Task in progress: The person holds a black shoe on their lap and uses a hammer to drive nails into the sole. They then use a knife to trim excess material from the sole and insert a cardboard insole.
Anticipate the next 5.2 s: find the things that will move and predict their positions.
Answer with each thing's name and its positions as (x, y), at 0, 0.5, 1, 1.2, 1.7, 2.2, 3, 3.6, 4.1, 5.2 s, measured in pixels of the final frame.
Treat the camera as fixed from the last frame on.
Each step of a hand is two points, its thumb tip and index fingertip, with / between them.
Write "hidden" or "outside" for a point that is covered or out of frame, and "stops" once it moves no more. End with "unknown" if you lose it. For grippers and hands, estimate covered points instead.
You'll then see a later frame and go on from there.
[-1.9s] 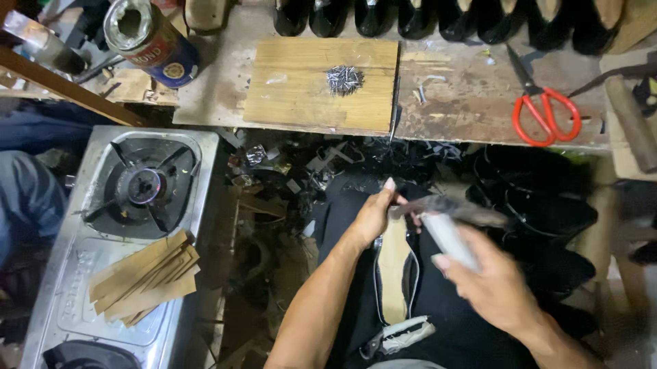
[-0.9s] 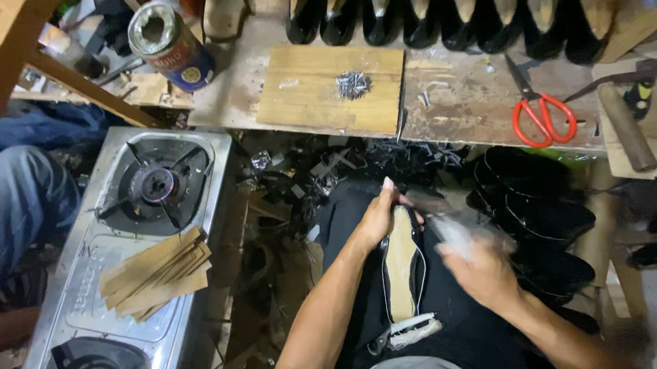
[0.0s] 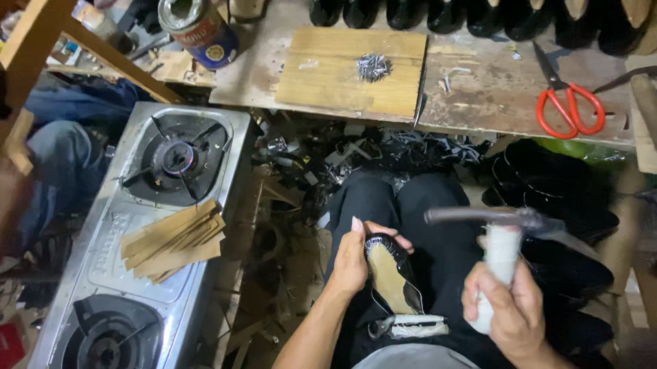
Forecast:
black shoe on a wooden last: (391, 275) (385, 272) (383, 267) (382, 270) (419, 245) (404, 267) (426, 292) (445, 303) (444, 298) (388, 241)
hammer with white-wrapped handle: (501, 251) (465, 221) (493, 99) (502, 114) stops
lasting pliers with white-wrapped handles: (407, 326) (407, 326) (407, 326) (407, 326) (407, 326) (407, 326) (407, 326) (407, 326) (407, 326) (514, 260)
left hand: (355, 220)/(394, 236) (342, 216)/(379, 227) (339, 213)/(374, 221) (338, 212)/(374, 224) (343, 193)/(374, 169) (347, 203)/(380, 197) (428, 307)/(416, 230) (443, 288)/(440, 224) (436, 261)/(444, 230) (379, 218)/(356, 175)
right hand: (477, 277)/(474, 247) (453, 245)/(453, 232) (469, 135)/(480, 105) (409, 242)/(408, 223) (444, 286)/(456, 261) (420, 331)/(447, 300) (419, 279)/(427, 223) (475, 270)/(465, 247) (464, 265)/(461, 246) (510, 296)/(485, 268)

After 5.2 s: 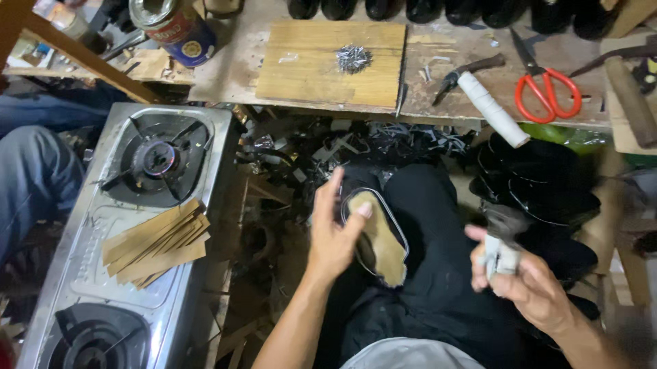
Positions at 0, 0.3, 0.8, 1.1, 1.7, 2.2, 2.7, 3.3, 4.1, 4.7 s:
black shoe on a wooden last: (376, 234) (417, 260) (417, 260) (397, 256) (399, 258) (413, 223) (425, 232) (403, 216) (394, 230) (398, 242)
lasting pliers with white-wrapped handles: (500, 246) (461, 273) (450, 250) (434, 224) (395, 70) (462, 257) (476, 264) (428, 229) (423, 256) (447, 269)
left hand: (366, 210)/(341, 168) (424, 245)/(411, 196) (421, 244)/(410, 195) (398, 231)/(381, 194) (402, 235)/(379, 194) (419, 232)/(401, 174) (426, 250)/(418, 190) (408, 221)/(398, 171) (382, 225)/(383, 185) (393, 251)/(393, 207)
right hand: (496, 282)/(472, 255) (461, 284)/(450, 288) (443, 260)/(441, 264) (423, 227)/(427, 223) (390, 81)/(396, 78) (461, 267)/(444, 266) (472, 271)/(458, 273) (420, 237)/(417, 227) (430, 258)/(410, 256) (448, 265)/(429, 270)

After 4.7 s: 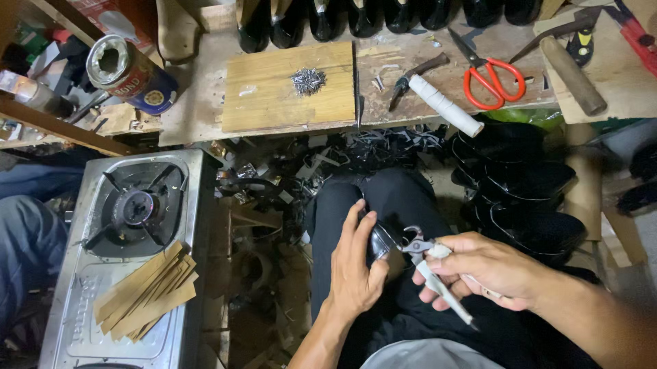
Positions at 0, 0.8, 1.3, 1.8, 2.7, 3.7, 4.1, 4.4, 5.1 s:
black shoe on a wooden last: (382, 246) (396, 258) (439, 278) (417, 229) (411, 228) (402, 240) (396, 246) (398, 245) (390, 240)
lasting pliers with white-wrapped handles: (431, 264) (444, 281) (501, 309) (450, 256) (471, 245) (474, 243) (465, 246) (471, 248) (456, 253)
left hand: (379, 256)/(371, 214) (404, 278)/(352, 223) (439, 308)/(407, 250) (419, 251)/(397, 202) (404, 269)/(368, 201) (371, 274)/(380, 242) (366, 281)/(372, 244) (367, 281)/(378, 245) (358, 284)/(367, 245)
right hand: (432, 260)/(418, 269) (439, 283)/(433, 294) (493, 303)/(484, 317) (452, 265)/(436, 250) (468, 245)/(457, 248) (476, 247)/(455, 240) (470, 243)/(451, 244) (466, 246)/(456, 255) (461, 263)/(441, 257)

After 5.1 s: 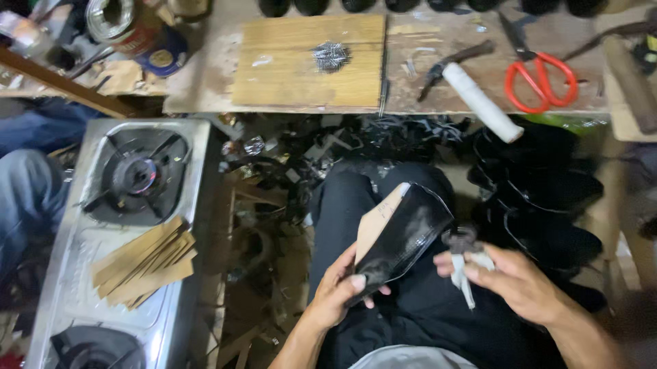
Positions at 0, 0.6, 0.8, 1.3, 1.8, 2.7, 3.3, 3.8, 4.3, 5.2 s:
black shoe on a wooden last: (398, 238) (103, 139) (84, 133) (235, 236) (388, 217) (390, 217) (389, 219) (389, 217) (374, 222) (386, 224)
lasting pliers with white-wrapped handles: (465, 258) (438, 266) (440, 266) (428, 259) (414, 261) (404, 241) (427, 225) (416, 231) (413, 262) (388, 268)
left hand: (360, 281)/(373, 239) (140, 164)/(93, 151) (124, 157)/(45, 141) (223, 290)/(205, 248) (372, 240)/(365, 204) (382, 226)/(378, 198) (393, 224)/(388, 197) (385, 227)/(381, 193) (337, 237)/(341, 211) (350, 256)/(354, 231)
right hand: (469, 269)/(448, 260) (435, 265)/(425, 262) (437, 266)/(430, 263) (423, 258)/(420, 261) (411, 269)/(408, 275) (413, 256)/(411, 235) (437, 246)/(434, 217) (414, 241)/(423, 242) (410, 271)/(407, 275) (396, 280)/(388, 254)

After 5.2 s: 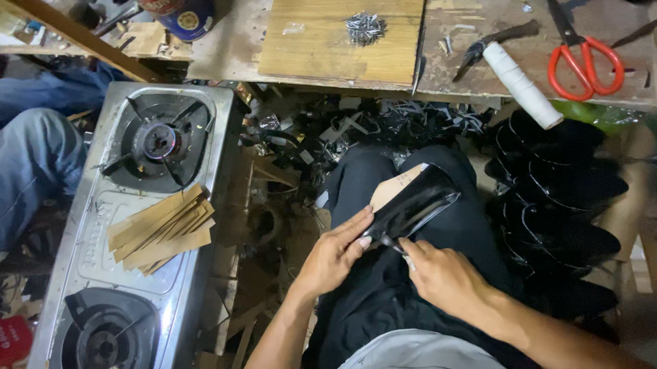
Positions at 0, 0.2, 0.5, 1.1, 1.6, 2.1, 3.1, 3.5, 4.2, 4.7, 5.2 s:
black shoe on a wooden last: (406, 208) (405, 204) (405, 206) (407, 204) (404, 203) (396, 209) (399, 209) (398, 207) (396, 209) (416, 171) (408, 196)
lasting pliers with white-wrapped handles: (402, 253) (399, 249) (405, 253) (416, 241) (421, 228) (430, 245) (402, 243) (403, 249) (399, 265) (432, 259) (417, 240)
left hand: (367, 238)/(372, 214) (378, 229)/(381, 205) (381, 233)/(385, 208) (389, 224)/(384, 206) (384, 224)/(381, 199) (362, 221)/(371, 203) (360, 223)/(370, 204) (358, 224)/(369, 204) (381, 197)/(384, 182) (405, 178)/(394, 133) (375, 231)/(381, 197)
right hand: (409, 266)/(403, 239) (406, 260)/(400, 235) (411, 259)/(404, 240) (416, 248)/(422, 250) (421, 237)/(432, 237) (419, 246)/(426, 237) (405, 255)/(415, 251) (400, 257)/(413, 256) (397, 270)/(409, 272) (424, 267)/(429, 276) (420, 250)/(415, 231)

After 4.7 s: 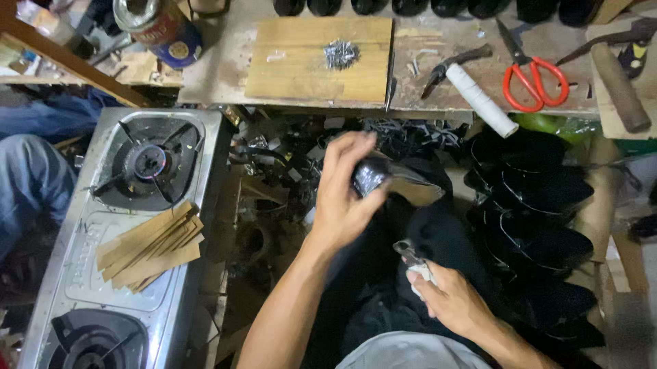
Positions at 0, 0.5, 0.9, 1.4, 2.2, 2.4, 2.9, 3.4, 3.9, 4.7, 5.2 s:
black shoe on a wooden last: (392, 180) (390, 207) (397, 209) (393, 204) (391, 206) (392, 203) (394, 201) (383, 197) (390, 198) (397, 239) (283, 211)
lasting pliers with white-wrapped handles: (417, 266) (401, 249) (404, 252) (411, 250) (427, 232) (444, 223) (432, 210) (420, 202) (407, 236) (459, 211) (330, 203)
left hand: (383, 188)/(370, 147) (361, 242)/(364, 208) (367, 246)/(372, 211) (383, 223)/(380, 193) (401, 206)/(395, 178) (393, 206)/(394, 172) (391, 204)/(394, 168) (340, 222)/(340, 200) (343, 221)/(349, 199) (325, 243)/(339, 221) (282, 243)/(283, 210)
right hand: (409, 275)/(415, 284) (404, 258)/(398, 241) (410, 262)/(407, 238) (406, 255)/(404, 253) (432, 243)/(431, 232) (427, 224)/(437, 218) (423, 214)/(429, 219) (419, 209)/(427, 214) (395, 236)/(402, 224) (455, 215)/(440, 221) (329, 231)/(309, 212)

